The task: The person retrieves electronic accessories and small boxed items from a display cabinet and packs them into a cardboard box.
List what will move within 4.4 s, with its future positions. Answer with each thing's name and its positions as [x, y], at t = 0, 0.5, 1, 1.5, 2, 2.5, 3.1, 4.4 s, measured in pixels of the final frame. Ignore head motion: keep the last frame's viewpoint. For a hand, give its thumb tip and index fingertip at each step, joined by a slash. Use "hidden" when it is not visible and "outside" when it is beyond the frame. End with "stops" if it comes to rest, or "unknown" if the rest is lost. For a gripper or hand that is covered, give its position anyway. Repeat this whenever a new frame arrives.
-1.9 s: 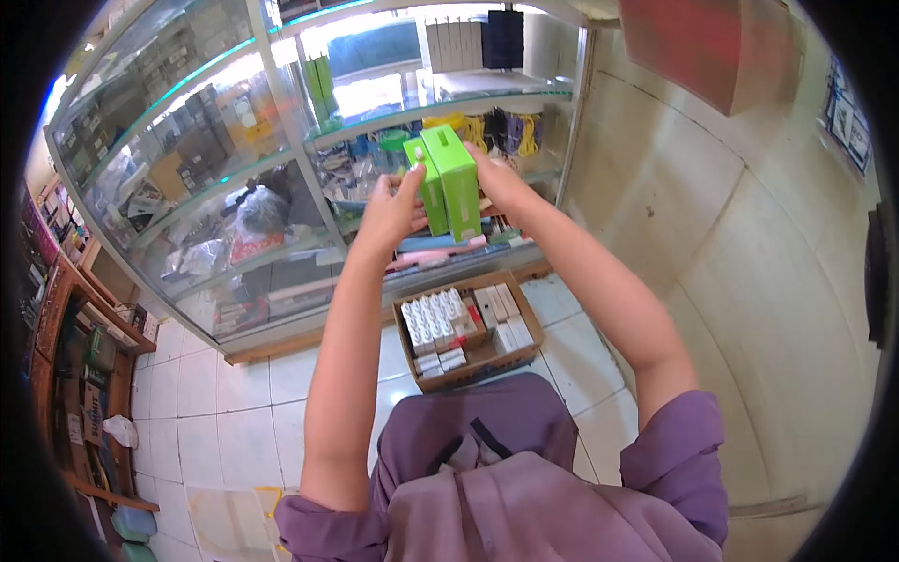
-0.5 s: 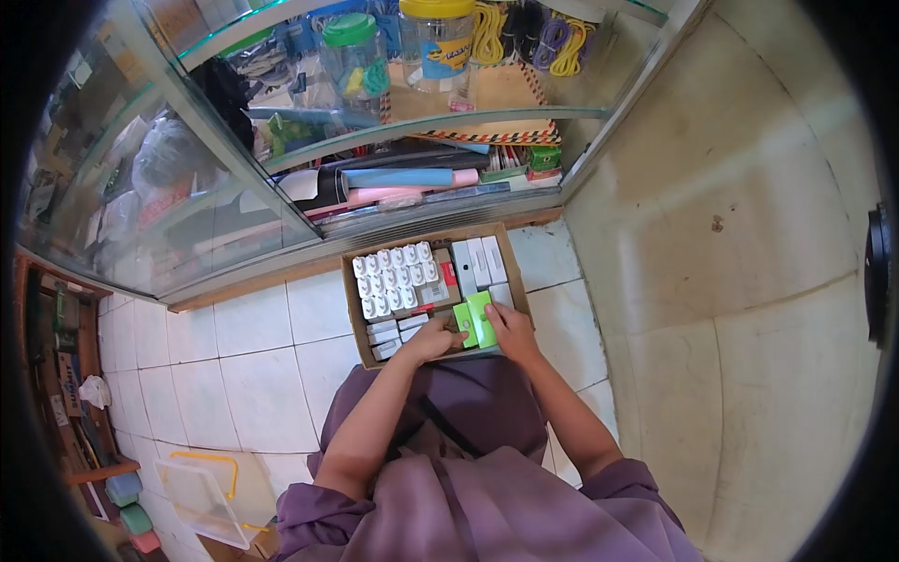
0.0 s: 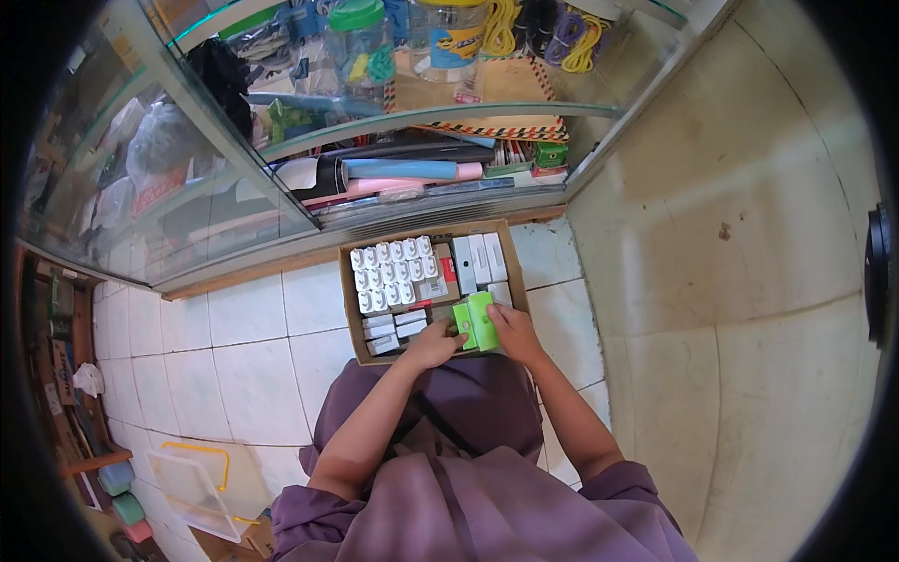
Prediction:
left hand: [466, 338]/[450, 327] [456, 342]/[444, 329] [456, 338]/[446, 327] [457, 339]/[447, 325] [456, 340]/[447, 325] [457, 343]/[440, 339] [412, 369]/[405, 359] outside
right hand: [491, 308]/[486, 308] [485, 312]/[479, 312] [478, 315]/[483, 326] [477, 324]/[481, 315] [478, 321]/[483, 310] [480, 326]/[480, 323] [478, 323]/[478, 319] outside

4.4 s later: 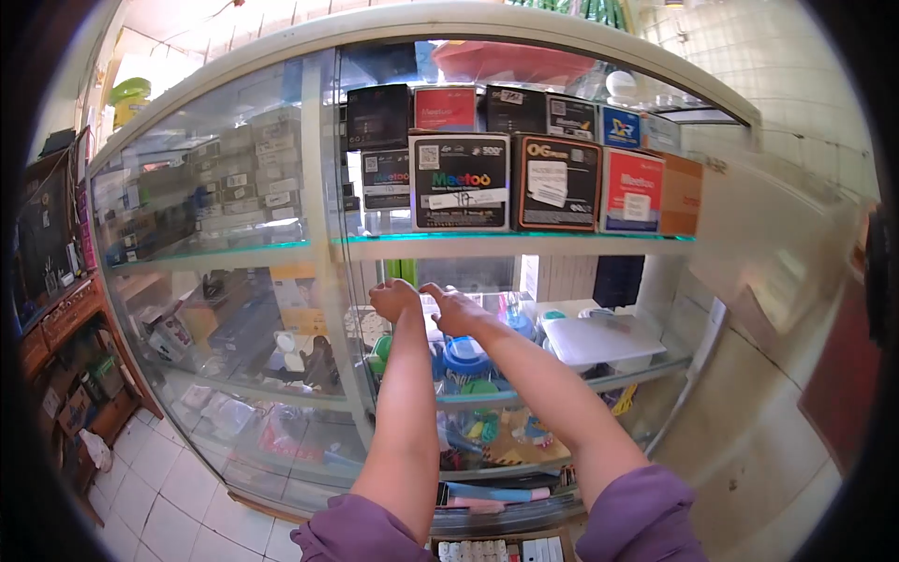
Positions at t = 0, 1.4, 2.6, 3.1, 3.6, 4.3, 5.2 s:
pair of green boxes: [400, 273] [502, 367] outside outside outside stops
left hand: [389, 281]/[381, 286] [481, 424]/[457, 412] outside outside outside outside outside
right hand: [436, 317]/[428, 288] [507, 447]/[507, 408] outside outside outside outside outside

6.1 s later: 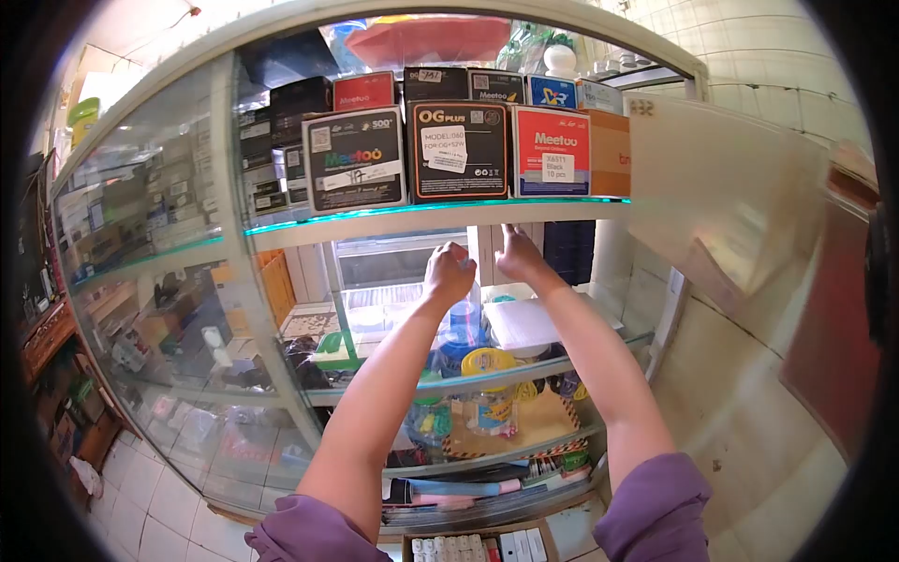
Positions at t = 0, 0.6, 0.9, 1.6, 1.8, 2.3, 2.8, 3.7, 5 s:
pair of white boxes with green print: [487, 253] [461, 247] [449, 256] outside outside outside [541, 541] [535, 541] [532, 542]
left hand: [471, 262]/[464, 256] [457, 250]/[451, 241] [452, 257]/[440, 247] outside outside outside outside/[529, 545] outside/[523, 546] outside/[513, 552]
right hand: [497, 251]/[504, 228] [461, 259]/[469, 234] [460, 266]/[478, 238] outside outside outside [555, 555]/[558, 543] outside/[558, 555] outside

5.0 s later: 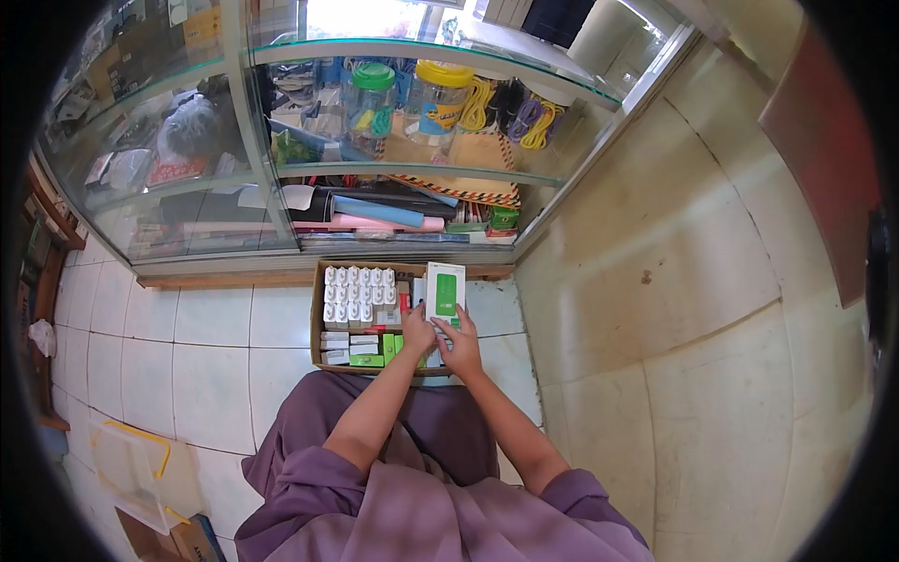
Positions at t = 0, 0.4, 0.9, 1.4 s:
left hand: [427, 320]/[423, 304] [431, 325]/[423, 308] [460, 209]/[462, 178] outside
right hand: [440, 339]/[435, 319] [448, 345]/[449, 319] [478, 214]/[485, 178] outside

